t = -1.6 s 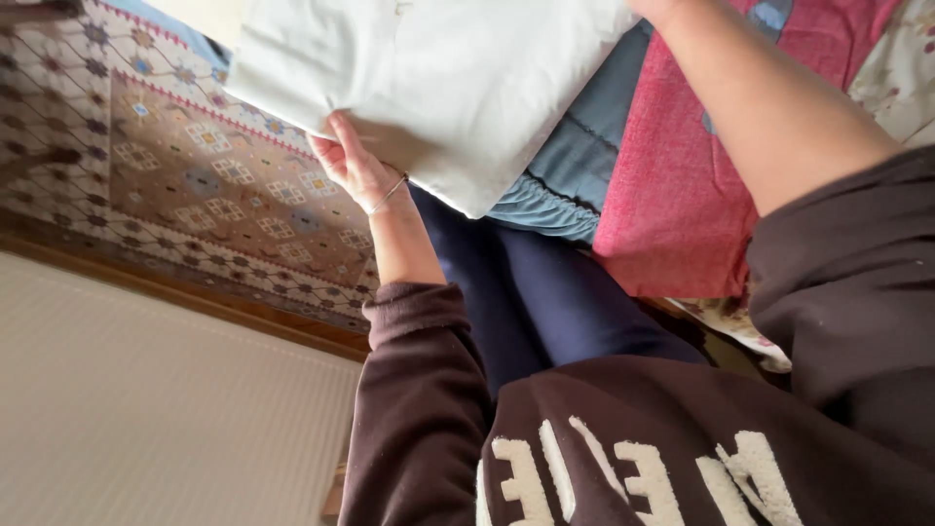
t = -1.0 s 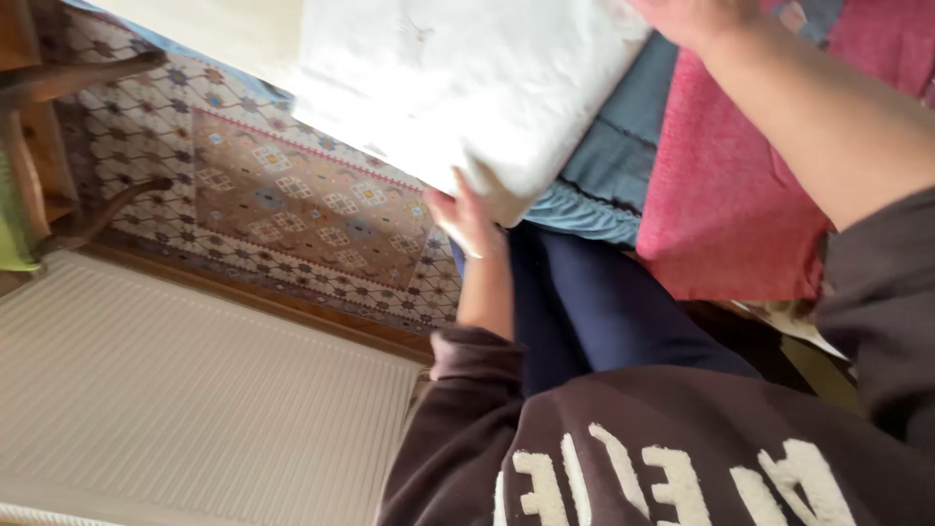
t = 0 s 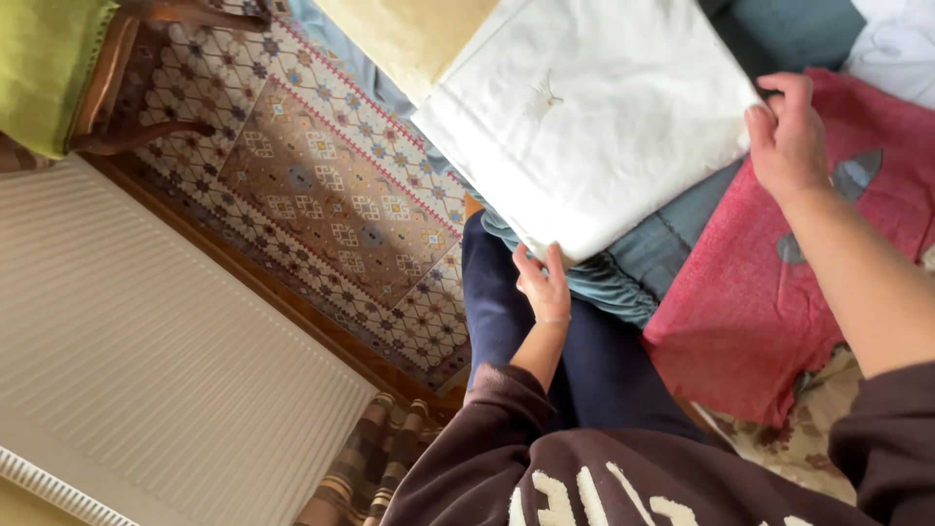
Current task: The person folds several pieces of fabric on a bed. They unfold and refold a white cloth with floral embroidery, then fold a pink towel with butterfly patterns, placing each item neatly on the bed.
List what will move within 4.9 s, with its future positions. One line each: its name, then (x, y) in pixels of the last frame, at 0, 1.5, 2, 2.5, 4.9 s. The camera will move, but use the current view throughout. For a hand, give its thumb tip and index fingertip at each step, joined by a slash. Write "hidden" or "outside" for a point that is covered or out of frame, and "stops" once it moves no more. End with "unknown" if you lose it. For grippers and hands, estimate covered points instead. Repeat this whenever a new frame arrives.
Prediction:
white flower-embroidered sheet with tan border: (584, 110) outside outside outside (576, 31)
plain white sheet with tan border: (406, 37) (406, 37) (406, 37) (406, 37) outside
left hand: (556, 250)/(533, 251) outside outside outside outside

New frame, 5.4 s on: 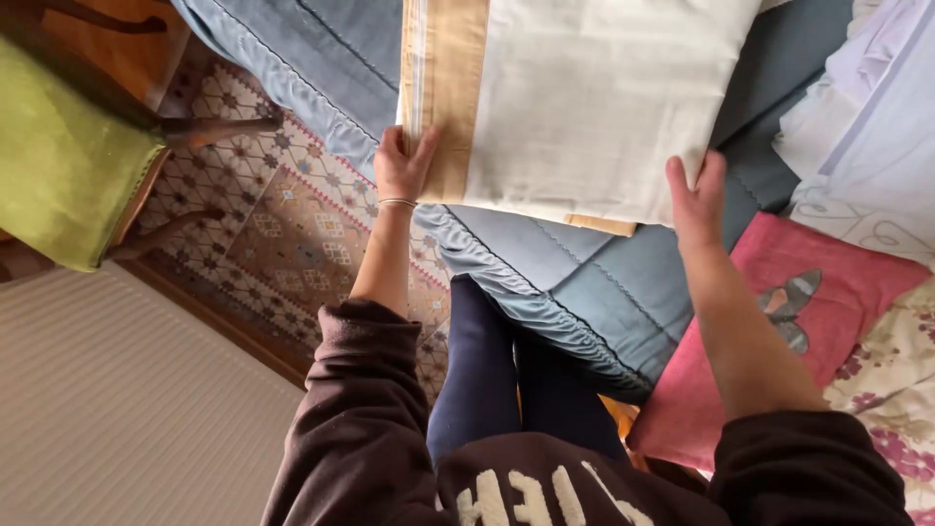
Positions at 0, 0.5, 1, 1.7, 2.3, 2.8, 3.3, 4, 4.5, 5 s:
plain white sheet with tan border: (570, 102) (567, 244) (563, 98) (557, 118) (577, 233) (564, 111) (572, 104) (306, 311) outside (90, 144)
left hand: (435, 135)/(410, 140) (376, 226)/(357, 171) (410, 45)/(394, 28) (435, 127)/(423, 136) (349, 146)/(373, 138) (435, 131)/(392, 105) (463, 150)/(436, 157) (214, 394)/(221, 390) outside outside
right hand: (676, 168)/(704, 150) (791, 272)/(810, 230) (733, 99)/(735, 92) (664, 160)/(666, 162) (827, 252)/(800, 229) (653, 169)/(693, 148) (638, 171)/(656, 170) (344, 303)/(377, 280) (1, 195)/(40, 185) (179, 157)/(200, 161)

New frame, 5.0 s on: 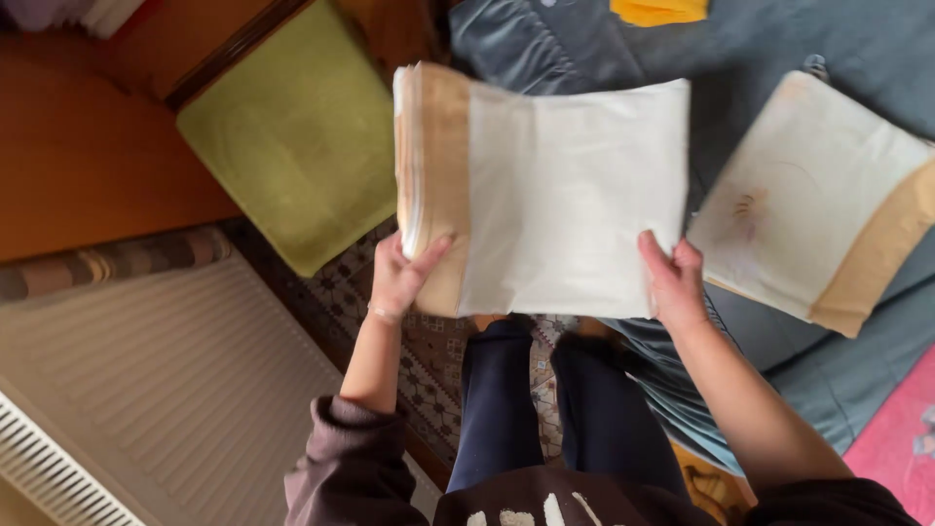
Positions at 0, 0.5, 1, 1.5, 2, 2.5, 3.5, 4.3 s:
white flower-embroidered sheet with tan border: (818, 205) (818, 205) (812, 213) (797, 219) (841, 229) outside (685, 51) outside
plain white sheet with tan border: (541, 197) (700, 57) (700, 57) (700, 57) (700, 57) (700, 57) hidden hidden
left hand: (463, 232)/(441, 247) (594, 55)/(571, 29) (704, 244)/(679, 227) (703, 234)/(669, 221) (765, 247)/(740, 242) (861, 304)/(839, 295) (600, 20)/(559, 4) outside
right hand: (641, 227)/(641, 232) (797, 196)/(827, 185) (857, 291)/(871, 301) (860, 298)/(851, 313) (871, 290)/(852, 281) outside/(909, 358) (748, 132)/(753, 145) outside

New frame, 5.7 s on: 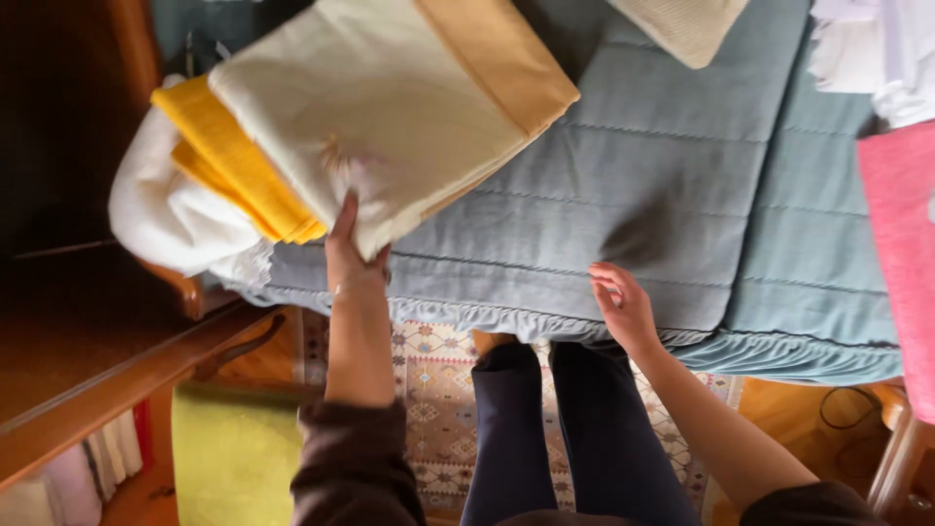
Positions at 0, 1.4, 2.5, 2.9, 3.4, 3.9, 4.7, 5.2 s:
white flower-embroidered sheet with tan border: (392, 110) (453, 170) stops
small white floral pillowcase: hidden outside (599, 192) (593, 202) (599, 203) (594, 197) (543, 146) (589, 205)
small white floral pillowcase: hidden outside hidden (578, 184) (578, 184) (578, 184) (578, 184) hidden
left hand: (351, 195)/(351, 211) (586, 135)/(577, 114) (525, 211)/(503, 203) (528, 231)/(529, 227) (550, 260)/(537, 262) (565, 280)/(557, 286) (462, 237)/(469, 251) (471, 253)/(460, 255)
right hand: (593, 283)/(589, 271) outside (669, 277)/(653, 266) (649, 225)/(630, 211) (662, 144)/(656, 135) (682, 181)/(704, 179) (629, 92)/(669, 99) (627, 137)/(630, 111)

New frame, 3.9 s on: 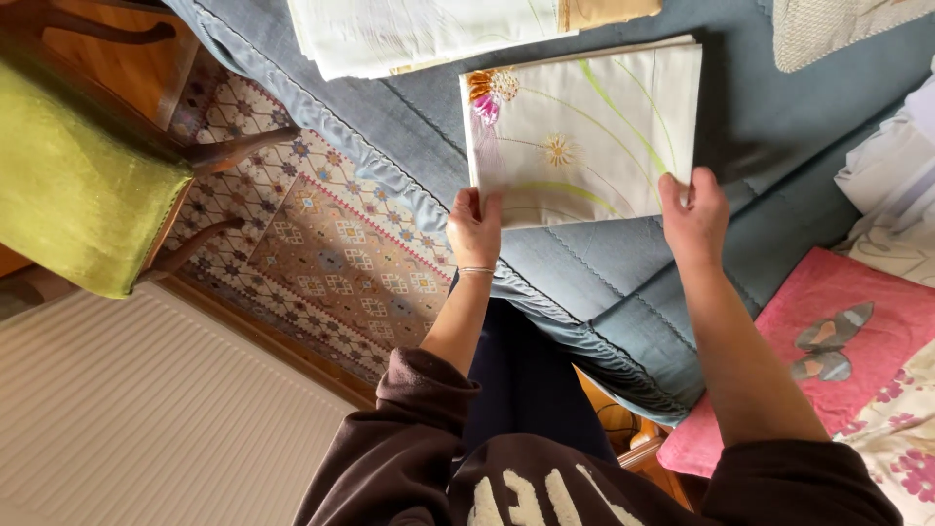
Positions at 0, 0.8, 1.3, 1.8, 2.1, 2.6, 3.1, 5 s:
small white floral pillowcase: (580, 134) (582, 6) (572, 134) (577, 138) (583, 179) outside outside outside
left hand: (496, 195)/(484, 196) (406, 37)/(406, 69) (418, 92)/(404, 85) (497, 176)/(492, 187) (488, 191)/(480, 199) outside outside (668, 241)/(670, 228)
right hand: (665, 178)/(682, 189) (722, 12)/(751, 58) (662, 88)/(688, 59) (647, 156)/(665, 159) (654, 195)/(666, 208) unknown

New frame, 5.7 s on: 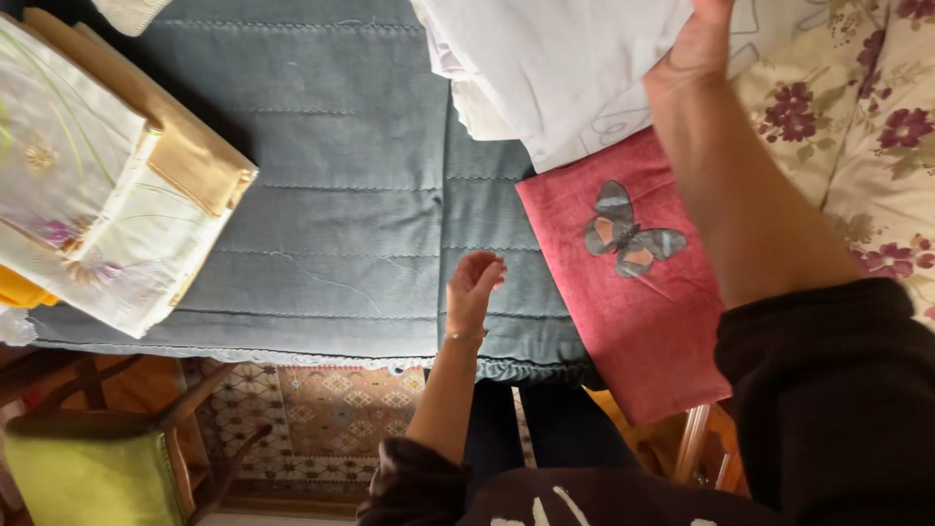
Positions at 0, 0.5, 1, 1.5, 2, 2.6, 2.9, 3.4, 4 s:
pink butterfly cloth: (636, 270) (665, 260) (607, 315) (510, 419) (373, 262) (395, 241) (374, 276) (456, 297) (429, 295)
left hand: (501, 268)/(496, 261) (576, 213)/(555, 210) (495, 330)/(475, 318) (352, 459)/(348, 424) (314, 415)/(305, 411) (251, 294)/(241, 258) (249, 311)/(237, 298) (440, 464)/(445, 452) (346, 329)/(310, 319)
right hand: outside (728, 220)/(760, 202) (667, 393)/(696, 388) (651, 410)/(659, 405) (494, 230)/(502, 202) (432, 139)/(417, 120) (461, 236)/(461, 241) (608, 378)/(593, 377) (483, 220)/(481, 191)

